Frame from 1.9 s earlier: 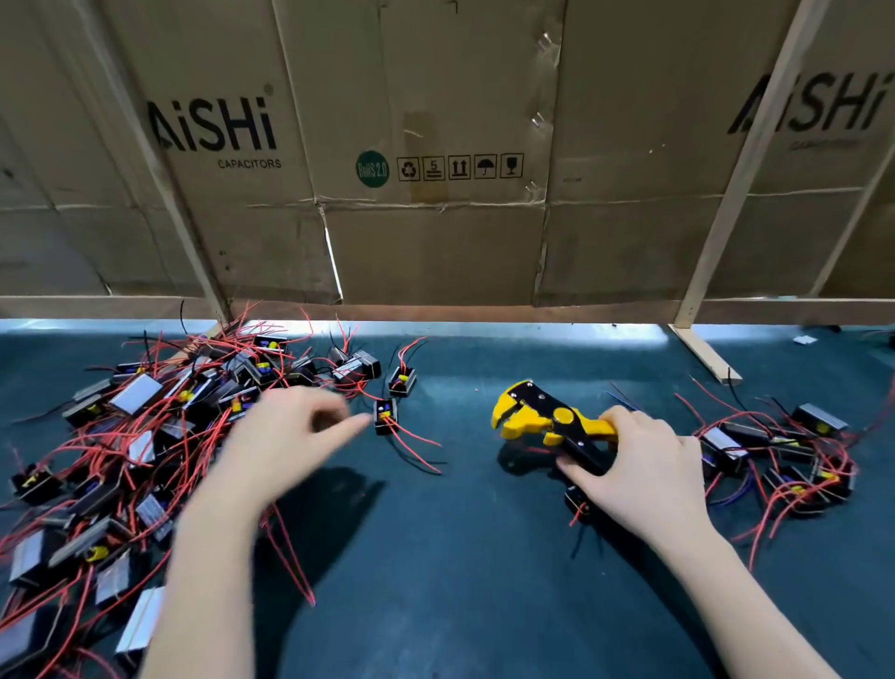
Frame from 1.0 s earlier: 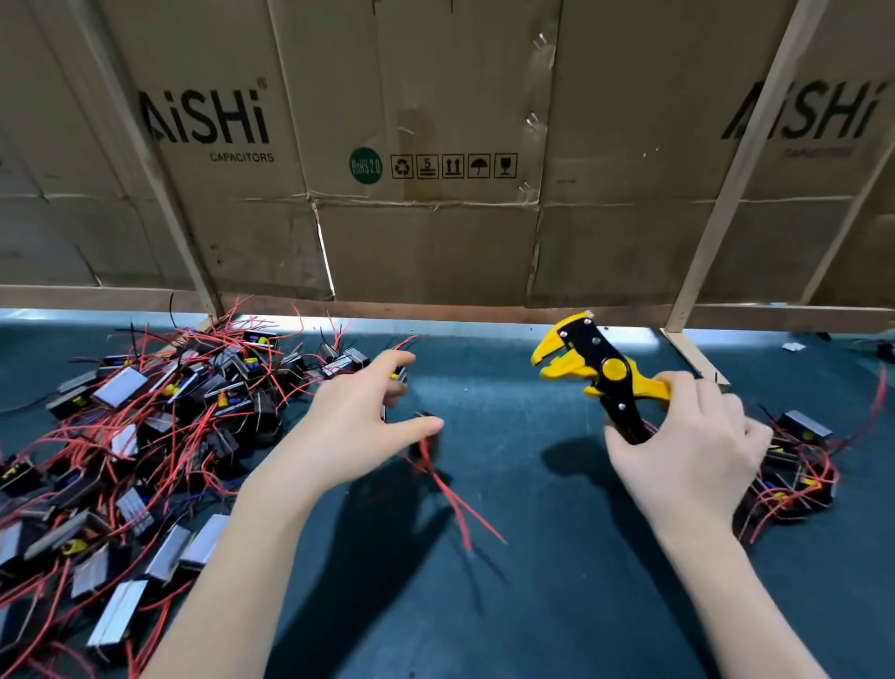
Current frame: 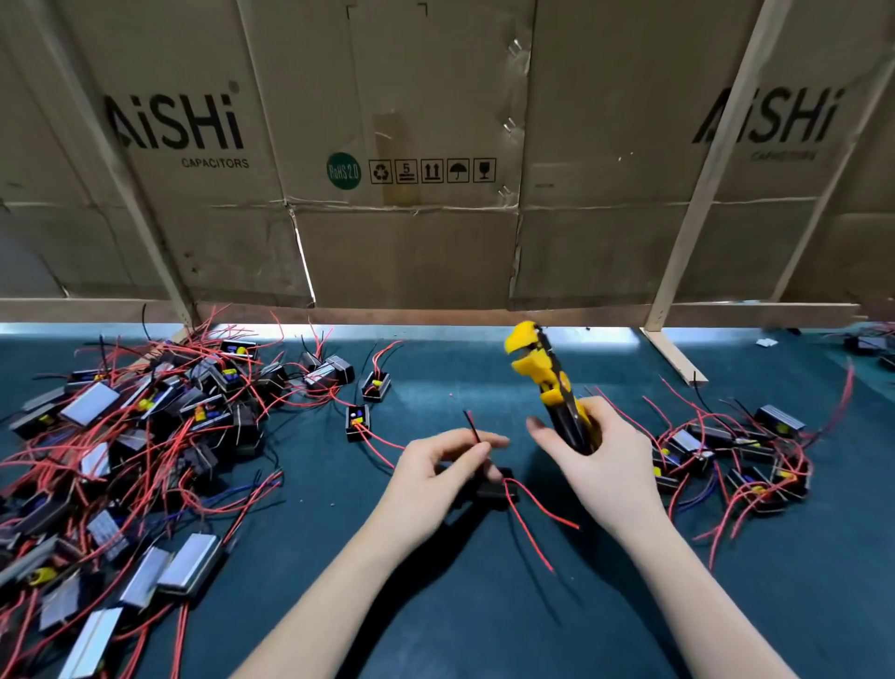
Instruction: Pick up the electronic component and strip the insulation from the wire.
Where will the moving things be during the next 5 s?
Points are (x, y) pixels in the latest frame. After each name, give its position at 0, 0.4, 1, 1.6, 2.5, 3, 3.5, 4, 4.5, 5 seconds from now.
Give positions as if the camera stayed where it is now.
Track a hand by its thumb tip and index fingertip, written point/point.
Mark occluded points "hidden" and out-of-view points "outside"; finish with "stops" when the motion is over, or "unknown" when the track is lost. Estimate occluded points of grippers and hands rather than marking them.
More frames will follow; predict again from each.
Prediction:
yellow and black wire stripper: (552, 385) (542, 410) (526, 420) (521, 421) (523, 422) (522, 418) (522, 424) (530, 404) (591, 368) (529, 439)
black component with red wires: (492, 491) (459, 491) (443, 512) (425, 514) (428, 514) (427, 515) (426, 512) (435, 517) (597, 505) hidden
left hand: (486, 447)/(503, 445) (442, 431)/(462, 435) (465, 439)/(468, 455) (449, 447)/(456, 456) (451, 440)/(455, 460) (453, 439)/(455, 459) (455, 441)/(455, 460) (450, 442)/(455, 463) (475, 468)/(481, 434) (294, 400)/(287, 373)
right hand: (526, 422)/(565, 438) (532, 442)/(579, 435) (526, 457)/(572, 441) (528, 459)/(572, 455) (526, 462)/(576, 442) (526, 457)/(571, 444) (524, 452)/(567, 449) (528, 439)/(577, 421) (561, 401)/(600, 390) (518, 476)/(565, 473)

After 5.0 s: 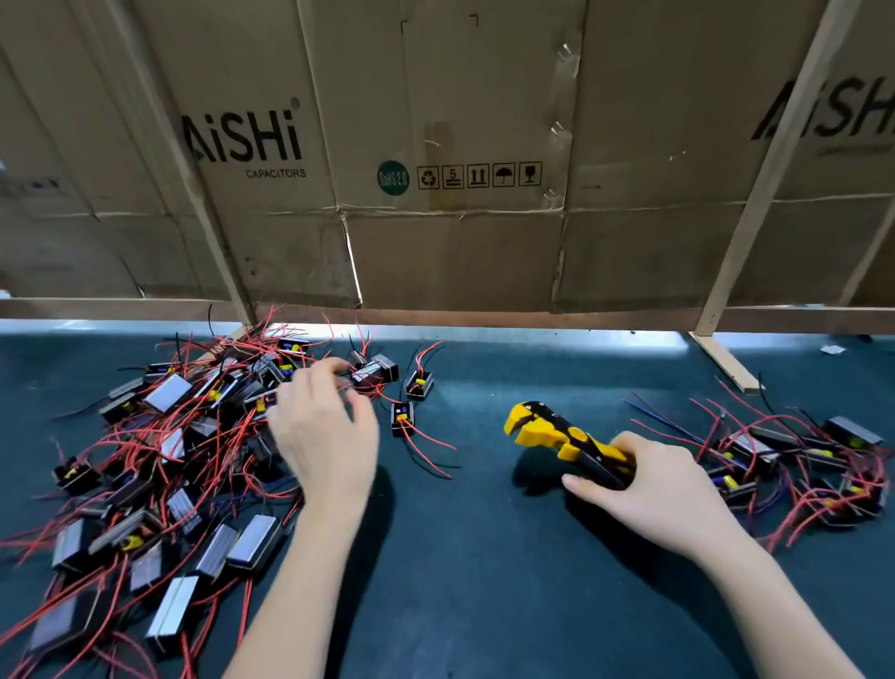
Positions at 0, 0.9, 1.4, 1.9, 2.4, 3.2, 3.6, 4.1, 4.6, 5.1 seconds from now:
yellow and black wire stripper: (573, 441) (624, 392) (622, 407) (609, 408) (600, 395) (614, 395) (583, 409) stops
black component with red wires: hidden hidden hidden (521, 480) (512, 484) (477, 497) (468, 499) stops
left hand: (347, 395)/(341, 369) (291, 430)/(272, 390) (496, 457)/(530, 408) (537, 495)/(511, 473) (512, 452)/(496, 451) (500, 425)/(507, 452) (500, 424)/(497, 459) (501, 424)/(494, 459) (497, 425)/(495, 458) (492, 423)/(494, 447)
right hand: (562, 477)/(610, 476) (594, 414)/(580, 441) (591, 420)/(585, 455) (575, 433)/(581, 461) (586, 441)/(629, 432) (610, 439)/(658, 421) (590, 457)/(633, 426) (586, 452)/(635, 429) (583, 449)/(627, 454) (579, 452)/(633, 436)

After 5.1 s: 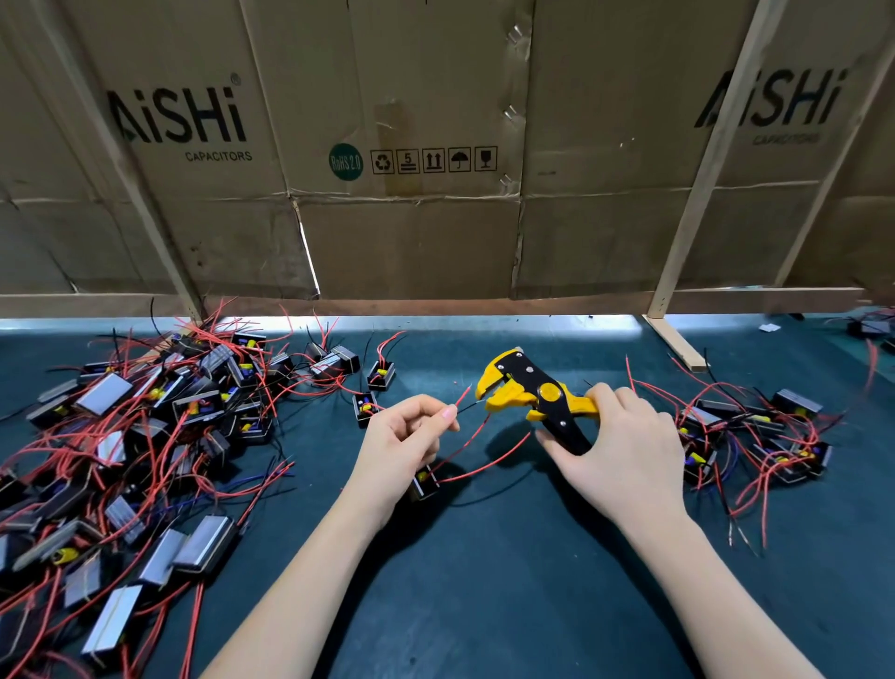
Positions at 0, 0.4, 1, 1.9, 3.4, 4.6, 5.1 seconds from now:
yellow and black wire stripper: (544, 395) (528, 402) (528, 401) (542, 382) (561, 378) (575, 377) (540, 402)
black component with red wires: hidden hidden hidden hidden (384, 388) (452, 458) (438, 452)
left hand: (452, 409)/(453, 433) (448, 411)/(453, 435) (450, 410)/(451, 433) (455, 420)/(470, 408) (393, 408)/(397, 389) (482, 442)/(496, 434) (463, 429)/(470, 452)
right hand: (538, 434)/(589, 416) (526, 440)/(575, 432) (528, 438)/(578, 447) (528, 419)/(568, 405) (543, 419)/(578, 410) (557, 412)/(598, 411) (541, 441)/(584, 420)

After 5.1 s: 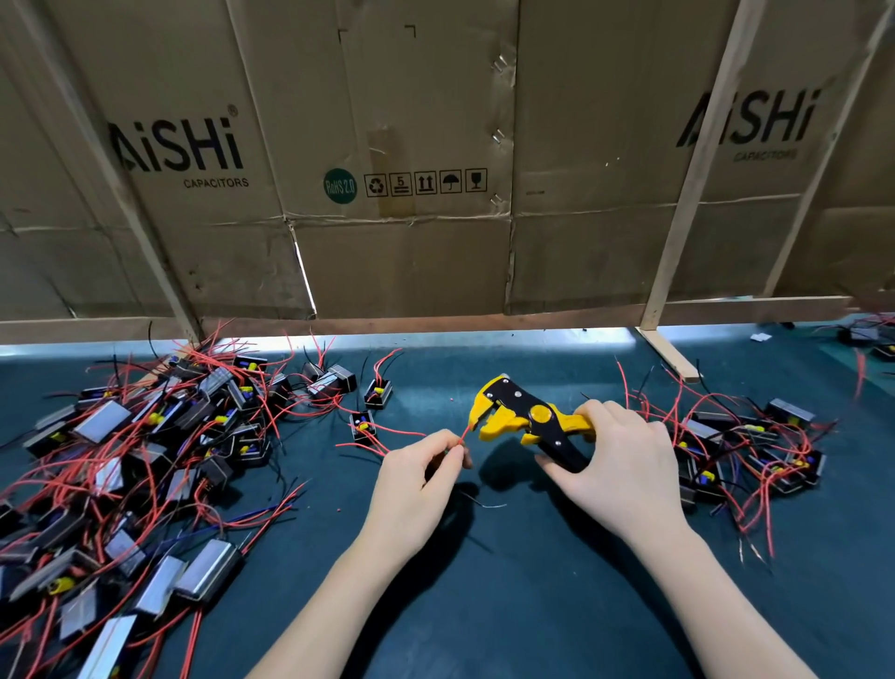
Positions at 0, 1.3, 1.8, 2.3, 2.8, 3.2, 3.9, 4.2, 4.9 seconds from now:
yellow and black wire stripper: (536, 417) (546, 412) (556, 400) (532, 422) (528, 421) (530, 420) (561, 387) (559, 388) (575, 386)
black component with red wires: (435, 470) (437, 483) (436, 484) hidden hidden hidden (452, 469) (553, 461) hidden
left hand: (459, 447)/(467, 470) (461, 501)/(464, 482) (460, 438)/(446, 485) (454, 434)/(458, 476) (441, 432)/(450, 473) (442, 433)/(450, 475) (456, 480)/(476, 437) (418, 440)/(442, 385) (284, 410)/(252, 392)
right hand: (538, 457)/(579, 435) (546, 440)/(590, 444) (549, 437)/(599, 424) (532, 460)/(577, 439) (526, 457)/(571, 447) (527, 452)/(574, 456) (546, 418)/(591, 407) (541, 417)/(576, 400) (555, 414)/(588, 444)

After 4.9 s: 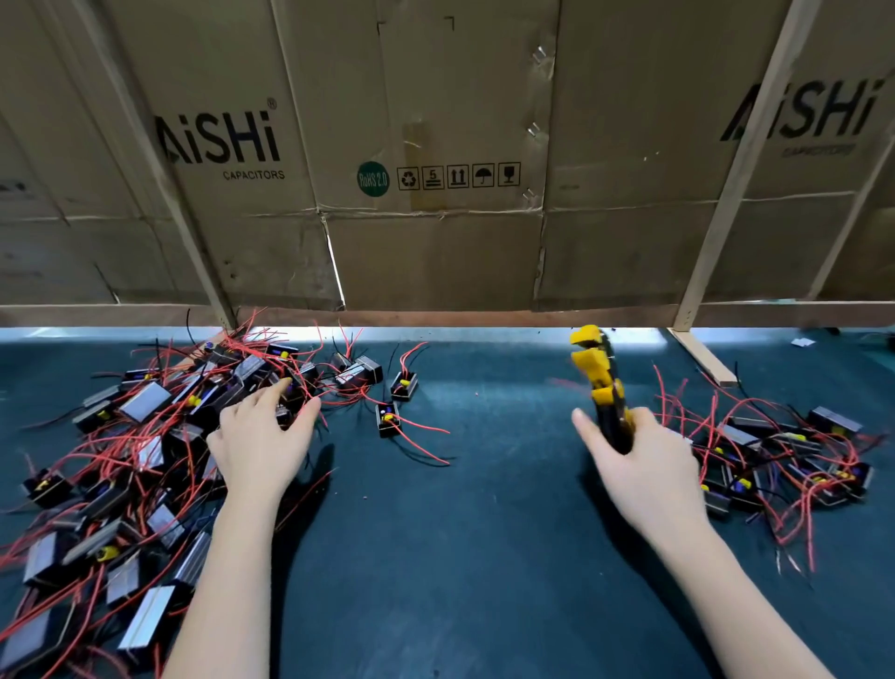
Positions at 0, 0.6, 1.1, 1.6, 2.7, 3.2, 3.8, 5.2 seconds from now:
yellow and black wire stripper: (607, 385) (611, 378) (617, 375) (626, 372) (587, 392) (548, 417) (547, 419) (548, 427)
black component with red wires: (291, 396) (293, 400) (402, 373) (498, 485) (479, 521) (466, 517) (468, 518) (453, 511)
left hand: (314, 398)/(284, 379) (304, 403)/(280, 389) (400, 397)/(397, 364) (465, 506)/(459, 464) (477, 441)/(489, 451) (486, 447)/(489, 464) (481, 444)/(485, 461) (477, 450)/(480, 460)
right hand: (585, 412)/(618, 445) (581, 408)/(626, 443) (585, 406)/(633, 444) (594, 400)/(627, 430) (578, 417)/(632, 412) (554, 442)/(615, 436) (562, 446)/(616, 440) (553, 459)/(609, 452)

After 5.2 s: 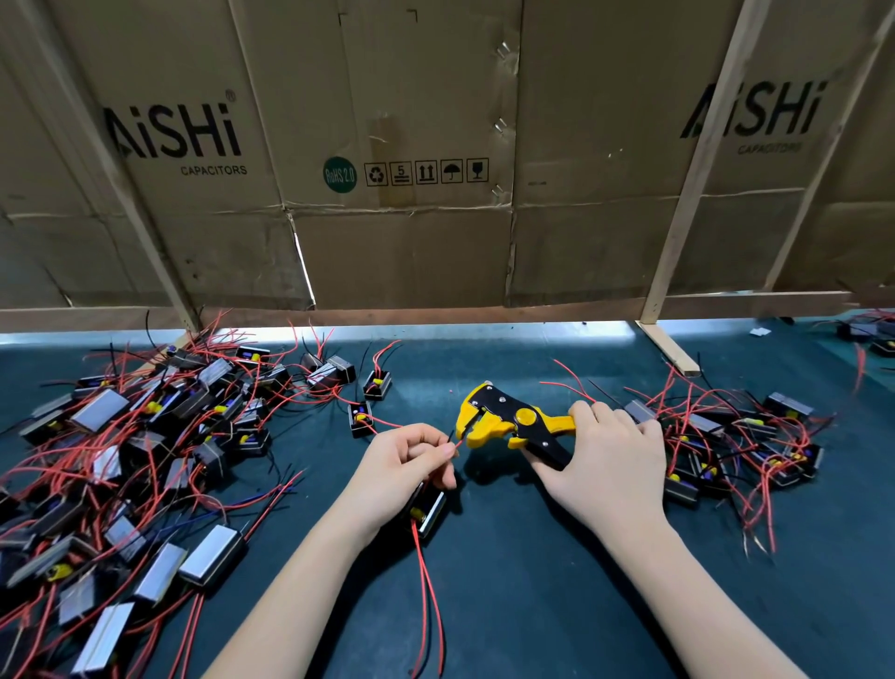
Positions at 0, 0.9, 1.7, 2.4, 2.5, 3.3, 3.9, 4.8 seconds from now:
yellow and black wire stripper: (520, 421) (553, 387) (552, 424) (551, 397) (553, 395) (554, 399) (556, 400) (545, 412)
black component with red wires: (427, 508) (454, 529) hidden hidden hidden hidden hidden hidden
black component with red wires: hidden hidden hidden (424, 470) (436, 479) (461, 516) (467, 495) (451, 487)
left hand: (450, 447)/(453, 457) (469, 484)/(456, 481) (295, 432)/(261, 424) (459, 482)/(461, 472) (472, 484)/(474, 481) (475, 488)/(465, 463) (512, 501)/(523, 489) (458, 456)/(463, 459)
right hand: (526, 452)/(579, 444) (548, 412)/(601, 402) (543, 448)/(595, 444) (536, 423)/(575, 422) (537, 422)/(577, 422) (543, 426)/(588, 422) (547, 425)/(594, 419) (551, 441)/(605, 429)

